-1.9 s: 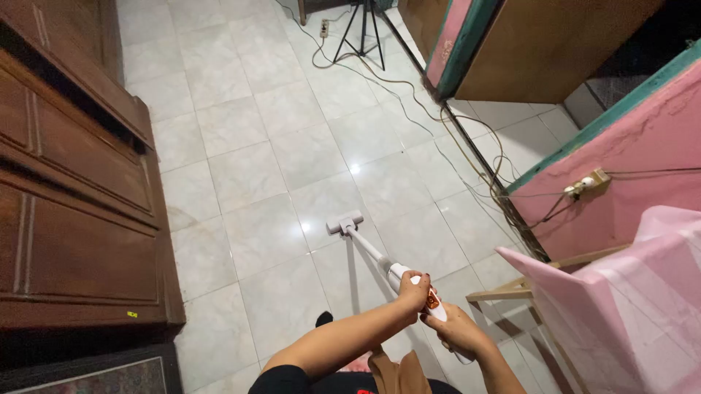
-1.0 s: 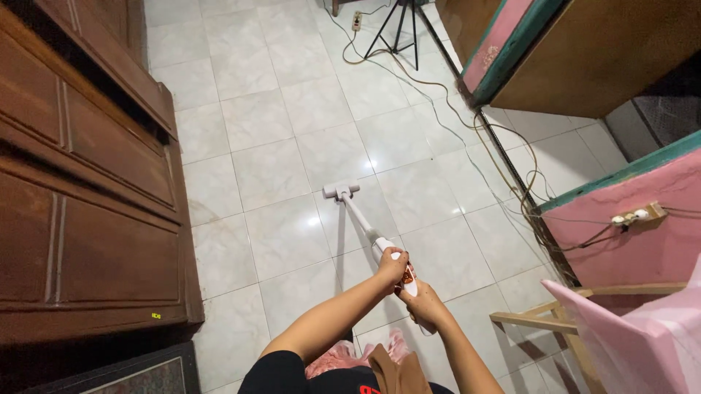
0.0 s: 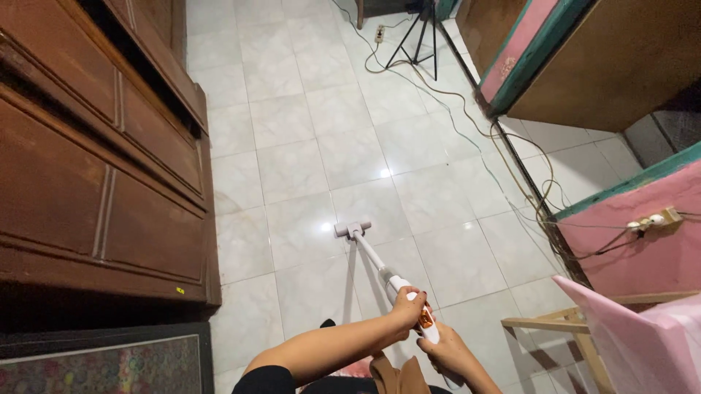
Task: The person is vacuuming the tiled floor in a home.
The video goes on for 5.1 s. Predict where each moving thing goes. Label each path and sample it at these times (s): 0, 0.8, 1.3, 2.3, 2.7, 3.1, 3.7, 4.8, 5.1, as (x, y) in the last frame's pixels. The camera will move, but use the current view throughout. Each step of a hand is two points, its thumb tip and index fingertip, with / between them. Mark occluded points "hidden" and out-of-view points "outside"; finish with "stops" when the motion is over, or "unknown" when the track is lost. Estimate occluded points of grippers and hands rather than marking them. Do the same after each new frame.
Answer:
white stick vacuum cleaner: (388, 275) (357, 211) (367, 267) (349, 240) (342, 220) (348, 265) (346, 299) (301, 221) (311, 270)
left hand: (425, 293)/(419, 291) (386, 228)/(382, 227) (410, 285)/(403, 283) (384, 255)/(380, 254) (371, 234)/(368, 234) (387, 282)/(382, 279) (390, 317)/(385, 314) (331, 233)/(327, 233) (346, 281)/(342, 279)
right hand: (420, 341)/(420, 334) (379, 257)/(379, 255) (405, 330)/(403, 323) (374, 293)/(375, 292) (362, 269)/(364, 268) (379, 326)/(380, 324) (381, 371)/(380, 360) (317, 267)/(322, 267) (333, 326)/(339, 329)

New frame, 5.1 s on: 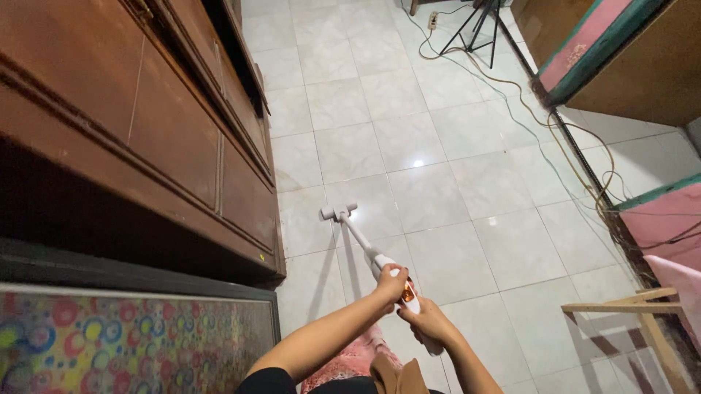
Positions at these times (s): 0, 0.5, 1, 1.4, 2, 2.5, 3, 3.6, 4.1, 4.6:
white stick vacuum cleaner: (375, 255) (378, 281) (357, 240) (353, 222) (348, 229) (345, 305) (343, 281) (372, 335) (385, 367) (370, 296)
left hand: (408, 269)/(402, 267) (415, 297)/(410, 294) (387, 254)/(382, 251) (381, 235)/(378, 234) (376, 244)/(372, 242) (382, 320)/(376, 317) (375, 299)/(370, 295) (408, 358)/(402, 350) (423, 393)/(416, 385) (400, 314)/(395, 308)
right hand: (400, 311)/(405, 315) (408, 349)/(410, 345) (377, 295)/(383, 296) (371, 269)/(375, 269) (366, 280)/(370, 278) (376, 377)/(374, 366) (363, 349)/(365, 337) outside outside (391, 359)/(397, 359)

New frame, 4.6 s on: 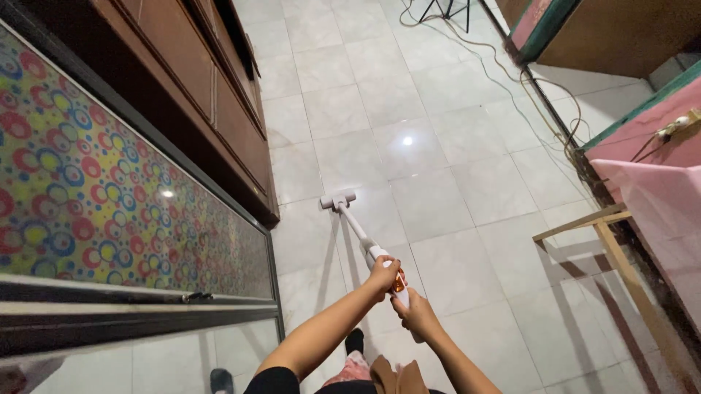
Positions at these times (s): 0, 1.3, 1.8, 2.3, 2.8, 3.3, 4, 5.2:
white stick vacuum cleaner: (369, 245) (412, 344) (414, 257) (434, 263) (474, 324) (462, 271) (469, 250) (491, 243)
left hand: (399, 262)/(394, 259) (465, 373)/(454, 364) (446, 278)/(440, 275) (470, 285)/(463, 281) (527, 349)/(515, 343) (501, 291)/(492, 289) (509, 272)/(499, 270) (530, 258)/(520, 256)
right hand: (392, 298)/(398, 299) outside (441, 317)/(449, 315) (468, 326)/(474, 319) outside/(530, 391) (505, 337)/(507, 328) (509, 309)/(512, 302) (529, 296)/(537, 286)

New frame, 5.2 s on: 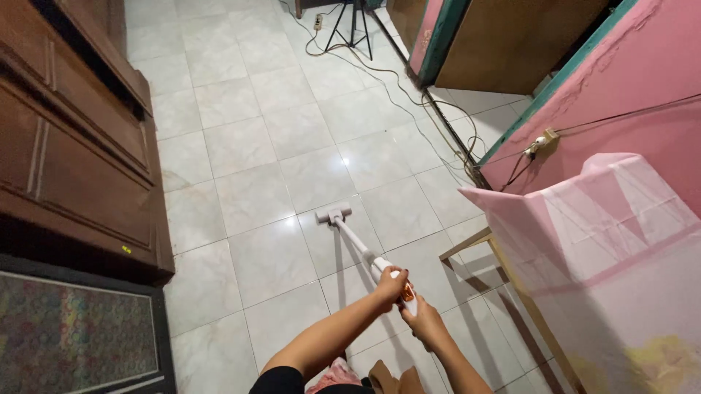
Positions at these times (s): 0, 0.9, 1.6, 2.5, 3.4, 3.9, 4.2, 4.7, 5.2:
white stick vacuum cleaner: (371, 258) (416, 305) (406, 275) (411, 247) (433, 272) (418, 223) (406, 184) (388, 146) (402, 150)
left hand: (408, 270)/(402, 268) (464, 322)/(455, 319) (444, 290)/(436, 288) (459, 268)/(451, 270) (470, 289)/(462, 288) (453, 238)/(447, 238) (437, 201)/(431, 202) (414, 163)/(409, 163) (436, 157)/(430, 160)
right hand: (400, 310)/(411, 297) (461, 372)/(465, 363) (439, 330)/(445, 323) (448, 299)/(454, 293) (475, 328)/(474, 323) (456, 268)/(456, 264) (433, 221)/(438, 223) (411, 176)/(415, 180) (434, 174)/(435, 171)

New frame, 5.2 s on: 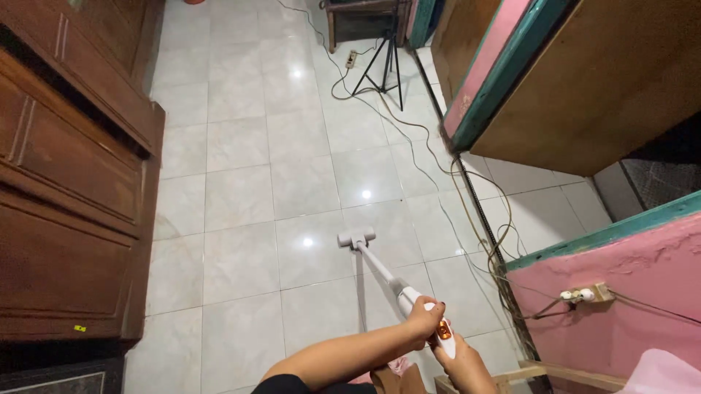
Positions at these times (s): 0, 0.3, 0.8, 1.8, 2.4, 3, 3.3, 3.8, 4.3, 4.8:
white stick vacuum cleaner: (398, 287) (384, 253) (361, 187) (360, 190) (373, 214) (409, 227) (424, 242) (442, 253) (434, 277) (378, 321)
left hand: (442, 302)/(435, 300) (424, 267)/(419, 267) (389, 203)/(386, 204) (395, 214)/(391, 213) (392, 240)/(389, 240) (412, 262)/(411, 260) (425, 279)/(423, 277) (439, 283)/(437, 281) (402, 297)/(403, 298) (335, 338)/(336, 341)
right hand: (433, 345)/(436, 333) (415, 302)/(420, 294) (377, 224)/(380, 225) (377, 233)/(383, 238) (372, 264)/(385, 266) (383, 271)/(394, 281) (391, 283)/(401, 294) (390, 291)/(404, 302) (379, 265)/(377, 285) (295, 291)/(320, 297)

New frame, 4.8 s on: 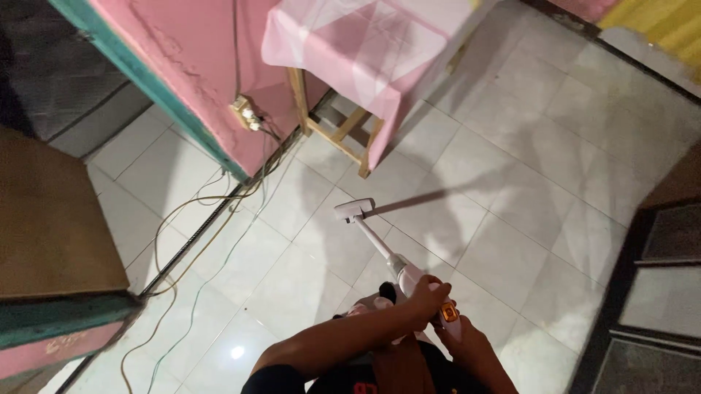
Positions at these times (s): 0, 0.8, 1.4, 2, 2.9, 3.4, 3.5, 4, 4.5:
white stick vacuum cleaner: (398, 264) (445, 252) (472, 216) (448, 166) (476, 153) (500, 153) (505, 153) (493, 103) (498, 79)
left hand: (449, 283)/(441, 280) (494, 288)/(483, 283) (515, 247)/(505, 245) (480, 189)/(473, 189) (512, 177)/(503, 179) (537, 176)/(530, 181) (542, 180)/(533, 183) (522, 125)/(512, 129) (525, 96)/(516, 102)
right hand: (449, 347)/(431, 323) (468, 321)/(477, 324) (504, 279)/(507, 278) (469, 212)/(474, 213) (507, 197)/(510, 199) (536, 187)/(537, 196) (543, 189)/(541, 198) (517, 135)/(517, 139) (519, 108)/(525, 115)

